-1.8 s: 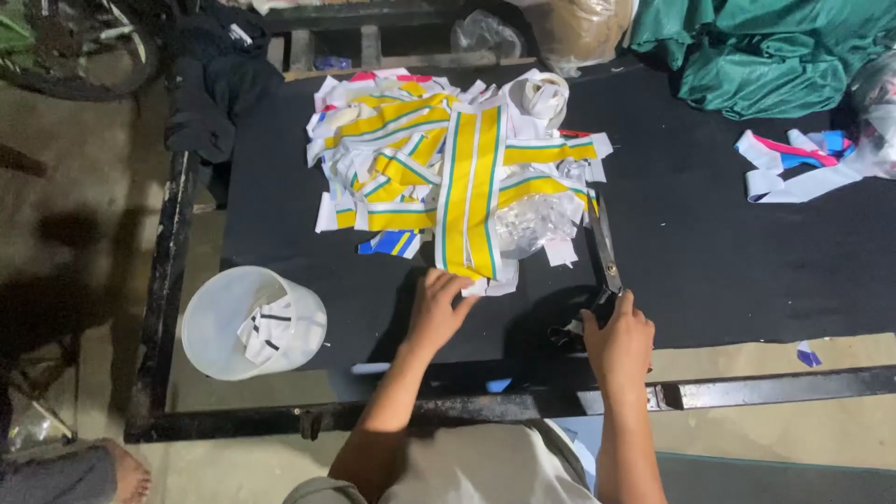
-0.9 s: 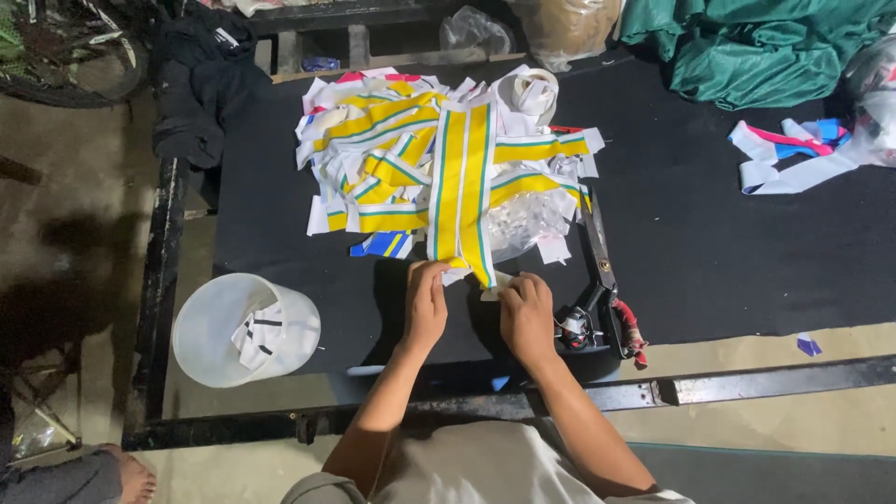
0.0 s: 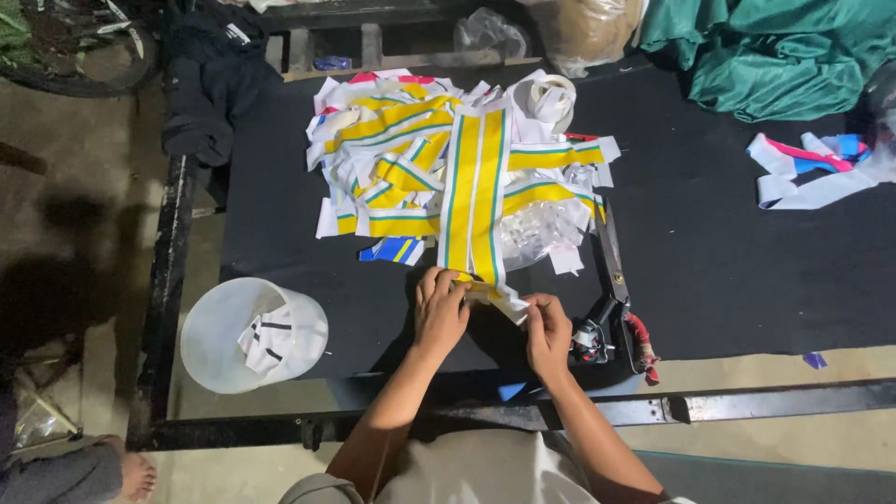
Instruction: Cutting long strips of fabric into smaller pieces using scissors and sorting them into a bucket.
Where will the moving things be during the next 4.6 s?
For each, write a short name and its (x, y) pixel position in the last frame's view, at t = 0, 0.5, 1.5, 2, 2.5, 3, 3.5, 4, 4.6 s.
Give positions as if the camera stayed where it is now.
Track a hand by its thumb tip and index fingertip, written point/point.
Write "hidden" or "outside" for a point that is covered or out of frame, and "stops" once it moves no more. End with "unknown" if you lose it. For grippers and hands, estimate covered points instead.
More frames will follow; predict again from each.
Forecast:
wide double yellow-striped fabric strip: (473, 200) (473, 216) (505, 185) (494, 201) (490, 217) (487, 201) (487, 191) (486, 188) (486, 207)
left hand: (468, 303)/(467, 290) (467, 332)/(465, 338) (458, 278)/(456, 276) (450, 315)/(444, 320) (455, 337)/(452, 345) (464, 266)/(466, 269) (468, 227)/(464, 201) (472, 272)/(475, 259) (459, 228)/(456, 220)
right hand: (534, 304)/(525, 304) (554, 309)/(543, 314) (567, 296)/(559, 287) (537, 332)/(525, 321) (538, 348)/(526, 346) (526, 278)/(524, 279) (511, 225)/(511, 205) (516, 268)/(518, 254) (611, 330)/(631, 314)

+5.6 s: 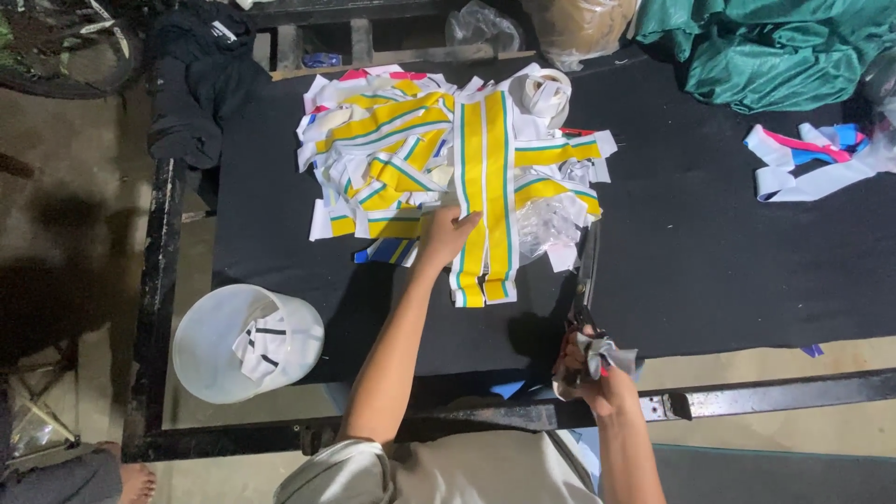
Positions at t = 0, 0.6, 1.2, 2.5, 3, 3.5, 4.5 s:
large tailor's scissors with wrapped handles: (581, 301) (546, 321) (518, 330) (492, 295) stops
left hand: (483, 215)/(475, 224) (470, 206)/(472, 210) (467, 211)/(470, 209) (477, 216)/(460, 209) stops
right hand: (588, 338)/(586, 330) (548, 378)/(547, 375) (544, 390)/(535, 391) (495, 335)/(480, 323) (487, 327)/(481, 306) (485, 325)/(477, 304) (485, 328)/(485, 304)

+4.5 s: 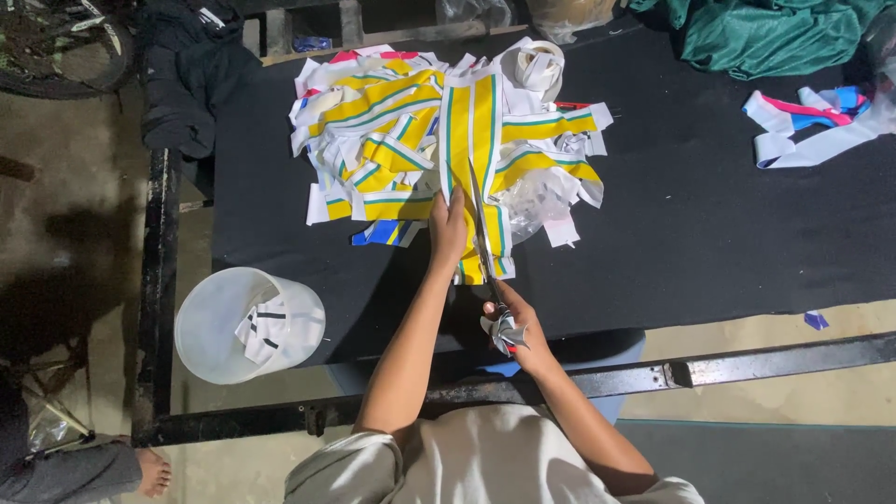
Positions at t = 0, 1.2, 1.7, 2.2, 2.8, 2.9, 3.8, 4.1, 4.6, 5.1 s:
left hand: (463, 185)/(459, 179) (466, 186)/(460, 180) (472, 179)/(445, 192) (471, 166)/(454, 166) (456, 167)/(452, 165) (456, 169)/(459, 171) (462, 174)/(467, 184) stops
right hand: (484, 301)/(484, 279) (477, 305)/(482, 284) (480, 305)/(488, 281) (479, 324)/(485, 289) (474, 302)/(475, 293) (471, 296)/(473, 288) (476, 293)/(473, 295) stops

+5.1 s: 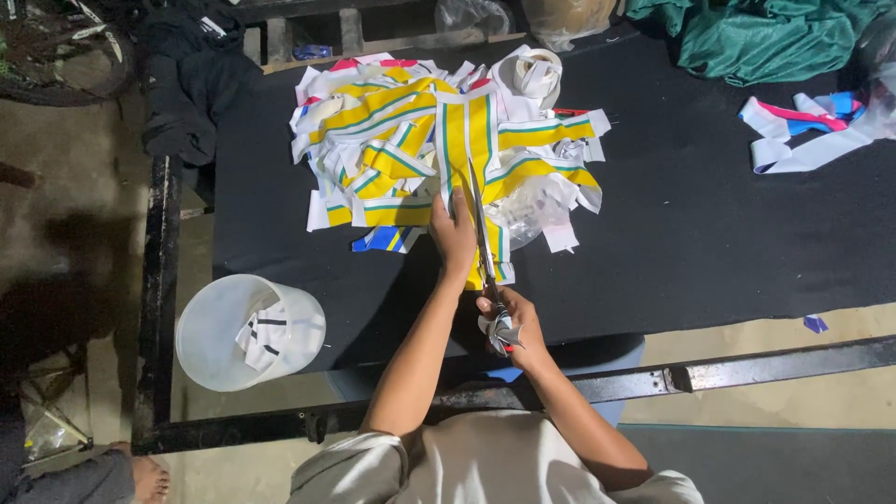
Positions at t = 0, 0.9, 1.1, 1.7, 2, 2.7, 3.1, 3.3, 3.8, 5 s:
large tailor's scissors with wrapped handles: (486, 258) (507, 296) (504, 297) (488, 265) (487, 258) (487, 255) (488, 255) (488, 255) (515, 287) (637, 254)
left hand: (462, 186)/(466, 193) (468, 177)/(453, 191) (469, 176)/(470, 193) (466, 185)/(455, 180) (465, 189)/(456, 180) (466, 191)/(456, 181) (465, 192)/(453, 185) (465, 192)/(454, 186) (462, 186)/(455, 184) (467, 260)/(446, 230)
right hand: (475, 297)/(477, 300) (506, 321)/(493, 323) (503, 328)/(492, 330) (479, 304)/(479, 305) (479, 288)/(479, 296) (477, 288)/(480, 295) (469, 292)/(476, 299) (471, 293)/(477, 299) (523, 323)/(510, 330) (629, 307)/(649, 278)

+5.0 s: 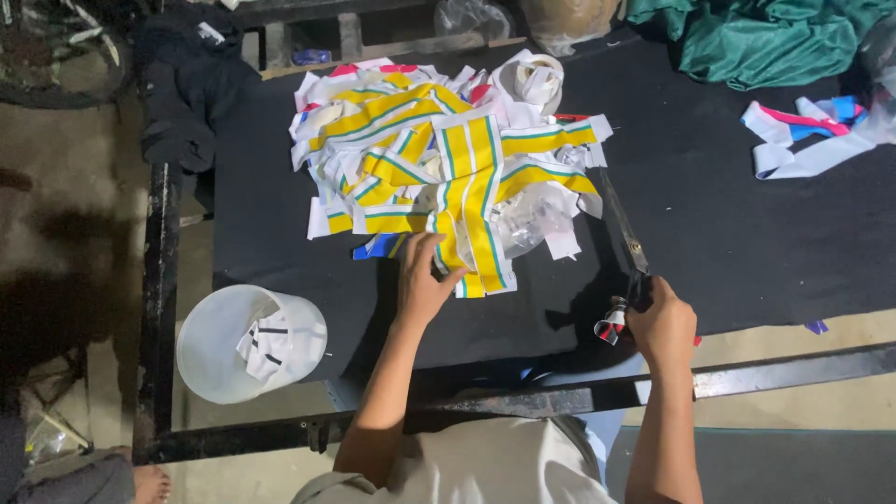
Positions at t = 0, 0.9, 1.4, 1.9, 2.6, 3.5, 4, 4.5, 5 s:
wide double yellow-striped fabric strip: (468, 207) (470, 206) (480, 211) (480, 223) (481, 226) (473, 235) (471, 239) (473, 247) (473, 254)
left hand: (467, 268)/(446, 238) (463, 294)/(471, 275) (418, 269)/(426, 269) (461, 263)/(450, 255) (474, 223)/(469, 222) (474, 240)/(466, 256) (483, 228)/(458, 258) (475, 251)/(463, 254) (490, 249)/(467, 265)
right hand: (630, 314)/(650, 284) (505, 304)/(497, 279) (565, 266)/(560, 258) (536, 275)/(537, 246) (503, 245)/(509, 225) (503, 301)/(526, 241) (614, 290)/(650, 262) (631, 305)/(637, 285) (623, 308)/(650, 268)

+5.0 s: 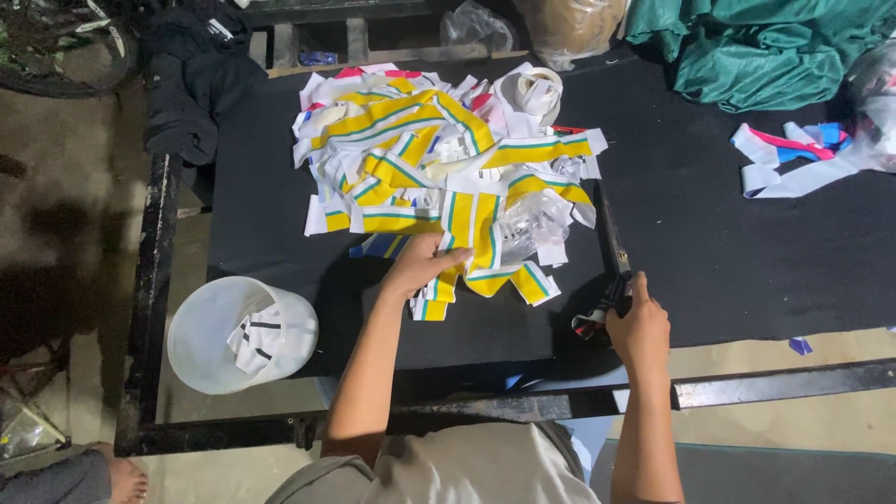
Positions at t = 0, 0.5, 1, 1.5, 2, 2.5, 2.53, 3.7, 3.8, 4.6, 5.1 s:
large tailor's scissors with wrapped handles: (622, 263) (605, 266) (576, 294) (515, 323) (500, 309) (501, 297) (501, 297) (501, 294) stops
wide double yellow-striped fabric strip: (469, 252) (476, 261) (470, 247) (475, 239) (470, 238) (476, 239) (476, 239) (470, 233) stops
left hand: (486, 247)/(462, 262) (492, 268)/(475, 273) (464, 204)/(461, 197) (462, 197)/(461, 212) (461, 207)/(462, 225) (474, 227)/(472, 235) (474, 230)/(475, 232) (455, 196)/(457, 203) (452, 196)/(452, 206) (455, 186)/(463, 203) (456, 180)/(465, 199)
right hand: (613, 314)/(641, 276) (610, 292)/(609, 282) (595, 339)/(574, 321) (536, 385)/(517, 376) (524, 369)/(499, 329) (512, 344)/(489, 306) (511, 342)/(488, 312) (528, 367)/(505, 313) (514, 360)/(505, 312) (505, 356)/(509, 306) (506, 357)/(514, 307)

